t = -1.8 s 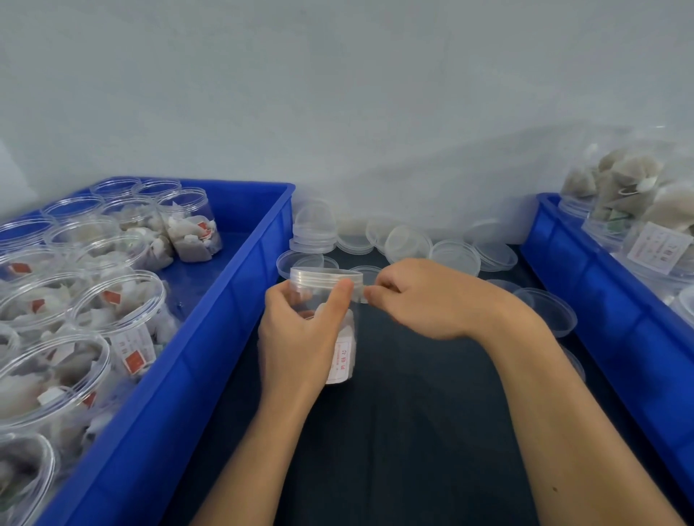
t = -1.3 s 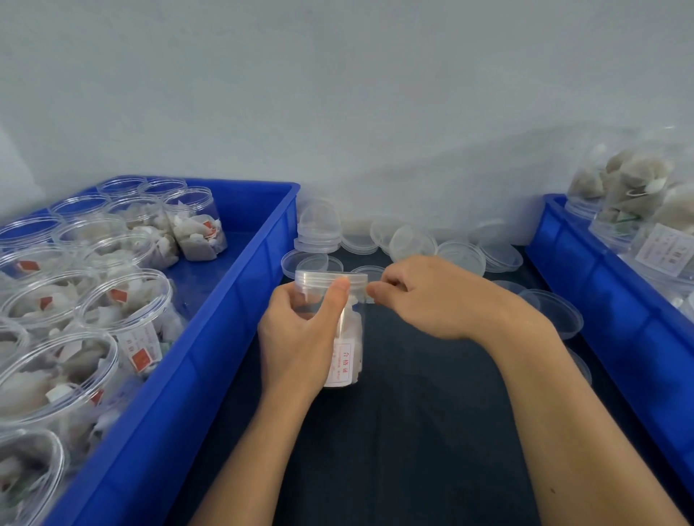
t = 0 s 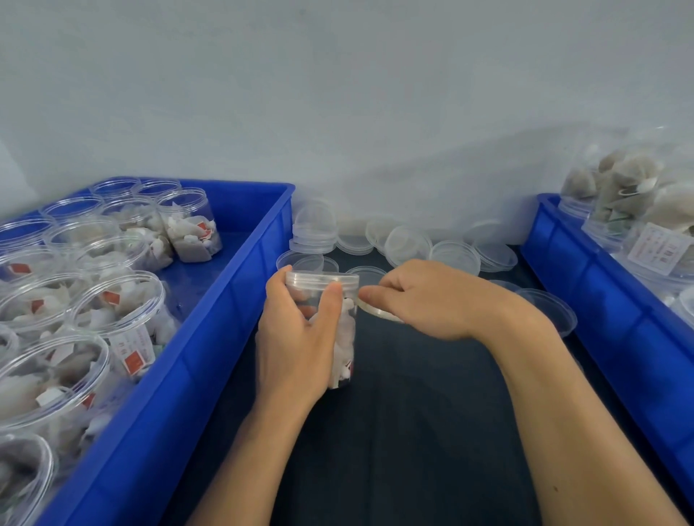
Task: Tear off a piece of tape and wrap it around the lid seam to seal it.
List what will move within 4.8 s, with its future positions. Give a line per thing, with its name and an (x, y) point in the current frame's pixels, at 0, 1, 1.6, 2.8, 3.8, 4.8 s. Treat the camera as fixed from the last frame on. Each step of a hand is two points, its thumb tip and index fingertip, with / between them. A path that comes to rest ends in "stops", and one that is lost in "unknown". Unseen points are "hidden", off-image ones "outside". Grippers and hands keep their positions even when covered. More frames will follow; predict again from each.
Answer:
lidded clear cup of tea bags: (324, 329) (346, 340) (330, 332) (340, 339) (338, 339) (327, 331)
left hand: (332, 285)/(304, 266) (366, 300)/(325, 281) (335, 284)/(317, 276) (348, 294)/(327, 286) (321, 284)/(336, 294) (335, 278)/(309, 263)
right hand: (359, 288)/(407, 303) (364, 293)/(412, 318) (368, 286)/(403, 312) (362, 289)/(400, 321) (363, 281)/(399, 312) (364, 290)/(385, 313)

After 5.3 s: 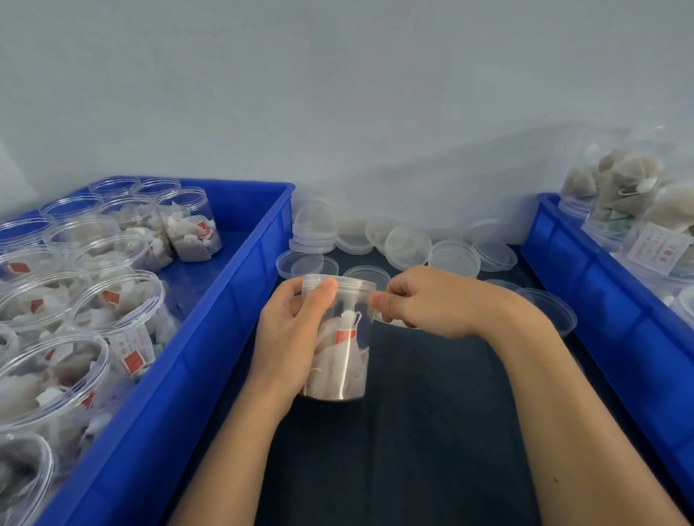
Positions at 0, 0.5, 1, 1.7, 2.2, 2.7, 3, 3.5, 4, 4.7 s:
lidded clear cup of tea bags: (337, 338) (339, 342) (331, 341) (333, 343) (336, 339) (332, 338) (328, 336) (325, 334) (317, 331) (315, 332)
roll of clear tape: (403, 314) (408, 319) (396, 312) hidden hidden hidden hidden hidden (388, 301) (384, 300)
left hand: (327, 280)/(327, 283) (358, 294)/(346, 287) (322, 276)/(336, 290) (342, 286)/(345, 293) (360, 292)/(314, 257) (345, 287)/(319, 267) (361, 294)/(296, 254) (371, 296)/(290, 250) (348, 285)/(288, 259) (342, 285)/(294, 263)
right hand: (366, 292)/(392, 321) (357, 295)/(398, 325) (360, 289)/(402, 320) (353, 292)/(406, 319) (360, 290)/(399, 325) (352, 285)/(403, 313) (358, 289)/(394, 319) (368, 290)/(395, 314) (353, 284)/(379, 310) (355, 286)/(396, 303)

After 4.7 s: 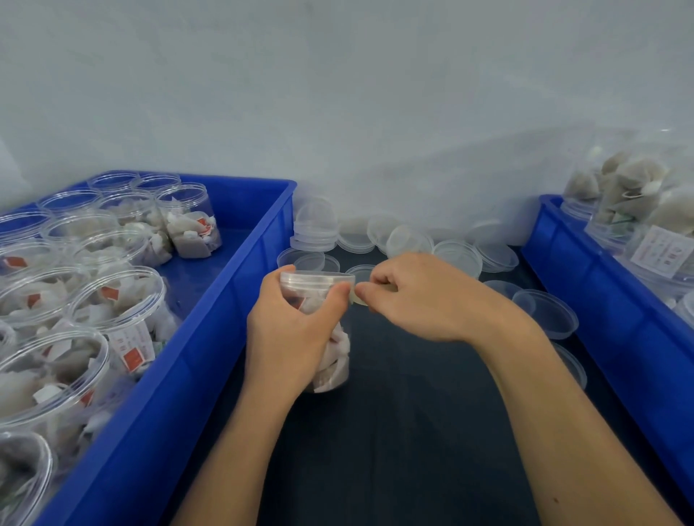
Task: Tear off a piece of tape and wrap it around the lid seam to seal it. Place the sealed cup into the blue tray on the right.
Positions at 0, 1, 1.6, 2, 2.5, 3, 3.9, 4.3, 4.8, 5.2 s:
lidded clear cup of tea bags: (318, 332) (321, 337) (320, 340) (316, 327) (355, 360) (357, 355) (378, 361) (434, 360) outside outside
roll of clear tape: (388, 300) (390, 301) (389, 302) (451, 263) (433, 304) (418, 341) hidden hidden (411, 328) (411, 328)
left hand: (346, 284)/(297, 262) (349, 289)/(302, 266) (325, 284)/(329, 299) (287, 266)/(338, 286) (366, 313)/(362, 294) (354, 301)/(355, 266) (375, 319)/(373, 279) (439, 317)/(410, 258) outside outside
right hand: (359, 285)/(399, 303) (366, 287)/(404, 301) (364, 287)/(407, 295) (457, 236)/(466, 264) (389, 289)/(424, 309) (370, 329)/(416, 341) (358, 304)/(363, 282) (407, 317)/(416, 276) outside outside

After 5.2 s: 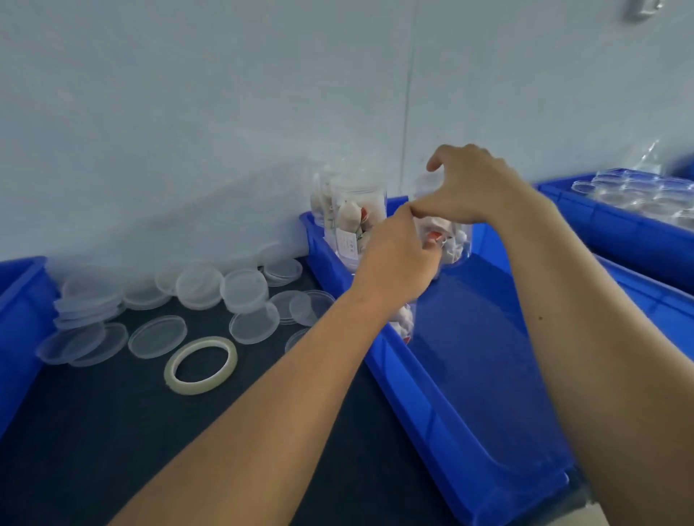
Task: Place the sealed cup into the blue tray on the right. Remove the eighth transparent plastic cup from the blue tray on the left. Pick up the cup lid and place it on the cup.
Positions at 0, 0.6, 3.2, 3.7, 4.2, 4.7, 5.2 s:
lidded clear cup of tea bags: (442, 226) (420, 280) hidden hidden hidden hidden hidden
clear cup of tea bags: hidden hidden outside (57, 368) (70, 363) (88, 349) (93, 351)
translucent plastic lid: (157, 336) (157, 336) hidden hidden (158, 337) (169, 329) (135, 296)
left hand: (428, 238)/(423, 219) (401, 250)/(398, 231) unknown
right hand: (411, 206)/(430, 166) (395, 246)/(415, 249) outside (115, 323)/(81, 343) (149, 331)/(144, 324) (147, 350)/(164, 333) (94, 327)/(100, 271)

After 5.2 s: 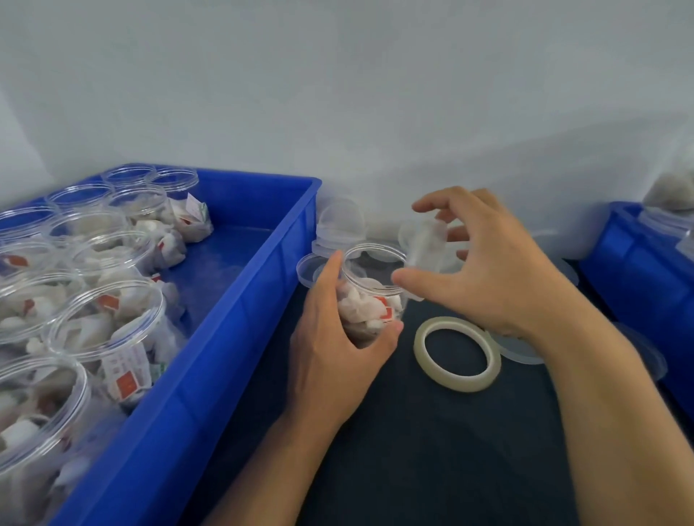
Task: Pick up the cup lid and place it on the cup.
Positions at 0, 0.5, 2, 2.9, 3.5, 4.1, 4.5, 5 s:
clear cup of tea bags: (369, 298) (392, 302) (376, 307) (385, 315) (391, 333) (373, 310) (380, 311) (387, 333)
translucent plastic lid: (426, 252) (415, 268) (390, 265) (399, 267) (400, 274) (384, 265) (402, 272) (406, 281)
left hand: (400, 329)/(339, 252) (410, 340)/(367, 257) (399, 327)/(343, 251) (411, 324)/(357, 262) (385, 326)/(383, 298) (395, 321)/(344, 257) (409, 339)/(361, 261) (394, 336)/(369, 272)
right hand: (396, 277)/(414, 210) (383, 283)/(383, 233) (371, 277)/(349, 231) (407, 268)/(378, 251) (432, 263)/(386, 262) (403, 263)/(390, 261) (380, 283)/(390, 259) (420, 303)/(383, 264)

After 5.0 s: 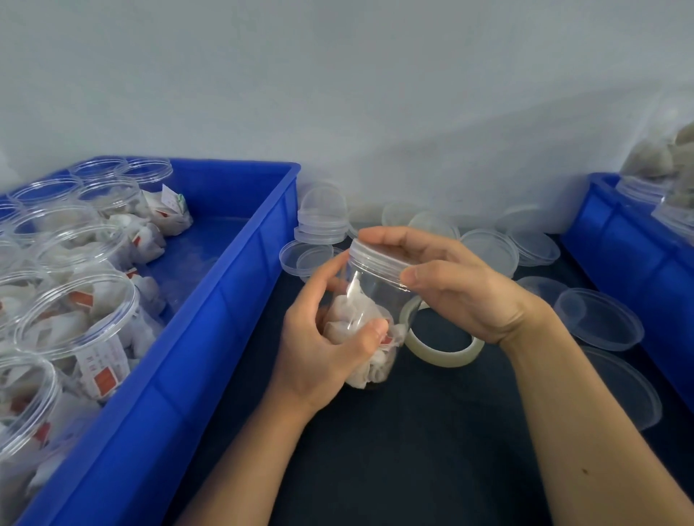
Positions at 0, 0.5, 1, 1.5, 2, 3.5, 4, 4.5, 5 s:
clear cup of tea bags: (369, 314) (360, 294) (360, 291) (364, 294) (366, 295) (375, 302) (372, 299) (378, 305) (377, 306)
translucent plastic lid: (386, 261) (377, 249) (412, 238) (379, 252) (391, 250) (395, 265) (391, 261) (398, 265) (398, 267)
left hand: (376, 317)/(349, 254) (386, 315)/(333, 245) (387, 310)/(331, 242) (390, 314)/(333, 244) (392, 315)/(338, 244) (401, 326)/(353, 247) (398, 322)/(350, 246) (402, 327)/(358, 251) (403, 327)/(359, 251)
right hand: (400, 283)/(362, 245) (354, 263)/(350, 231) (402, 219)/(383, 214) (377, 239)/(366, 242) (377, 251)/(370, 215) (372, 230)/(379, 252) (371, 263)/(365, 232) (373, 267)/(363, 229) (373, 289)/(370, 227)

